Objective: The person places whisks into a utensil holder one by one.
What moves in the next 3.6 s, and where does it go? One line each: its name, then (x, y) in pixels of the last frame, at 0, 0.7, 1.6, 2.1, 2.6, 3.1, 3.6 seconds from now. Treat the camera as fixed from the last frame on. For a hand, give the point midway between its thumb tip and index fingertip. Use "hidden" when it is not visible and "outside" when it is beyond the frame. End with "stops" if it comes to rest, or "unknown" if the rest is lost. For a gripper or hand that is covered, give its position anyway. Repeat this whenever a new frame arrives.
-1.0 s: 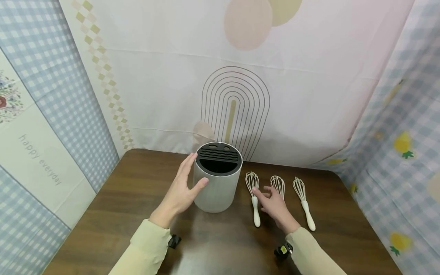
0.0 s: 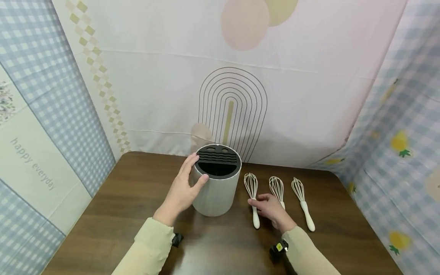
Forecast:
white whisk: (254, 201) (254, 201) (254, 201) (254, 200) (256, 198) (266, 174) (276, 157)
right hand: (255, 198) (255, 204) (255, 204) (255, 203) (256, 200) (266, 177) (275, 158)

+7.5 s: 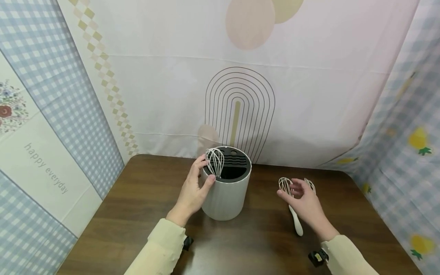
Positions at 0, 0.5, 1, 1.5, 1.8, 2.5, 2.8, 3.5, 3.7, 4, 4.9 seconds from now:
white whisk: (291, 206) (291, 206) (291, 206) (293, 208) (292, 208) (293, 200) (294, 190) (287, 168) (284, 161) (278, 154) (267, 151)
right hand: (287, 185) (293, 193) (294, 200) (295, 207) (294, 208) (293, 201) (294, 191) (285, 171) (281, 166) (275, 158) (262, 154)

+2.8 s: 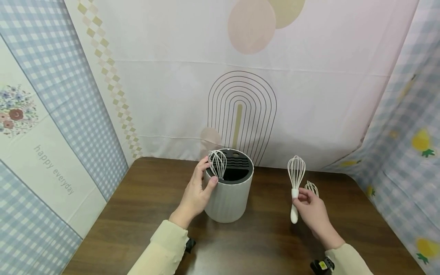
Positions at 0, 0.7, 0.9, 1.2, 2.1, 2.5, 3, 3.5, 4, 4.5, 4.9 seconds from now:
white whisk: (295, 191) (288, 168) (284, 162) (279, 155) (268, 152) (253, 159) (239, 165) (235, 170) (232, 172) stops
right hand: (296, 193) (287, 173) (283, 167) (276, 160) (263, 155) (250, 160) (239, 165) (238, 166) (244, 166) (265, 173) (286, 185)

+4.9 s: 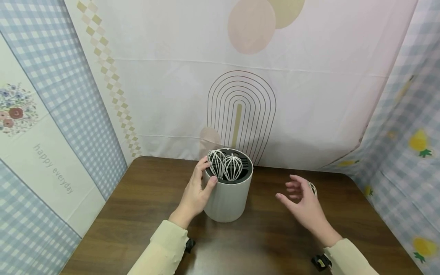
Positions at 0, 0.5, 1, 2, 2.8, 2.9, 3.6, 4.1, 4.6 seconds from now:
white whisk: (314, 190) (314, 190) (314, 190) (314, 207) (315, 203) (314, 199) (316, 180) (310, 173) (299, 165)
right hand: (286, 185) (311, 196) (320, 204) (316, 211) (317, 207) (316, 203) (313, 186) (306, 178) (293, 169)

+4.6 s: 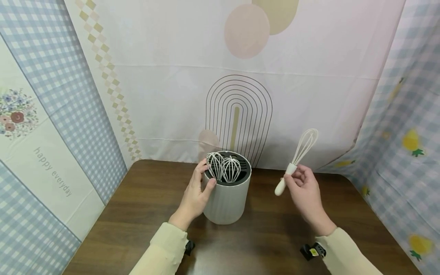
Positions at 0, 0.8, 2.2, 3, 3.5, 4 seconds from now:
white whisk: (294, 165) (281, 152) (253, 161) (245, 163) (241, 167) (241, 167)
right hand: (290, 169) (277, 157) (255, 158) (248, 161) (250, 164) (256, 172)

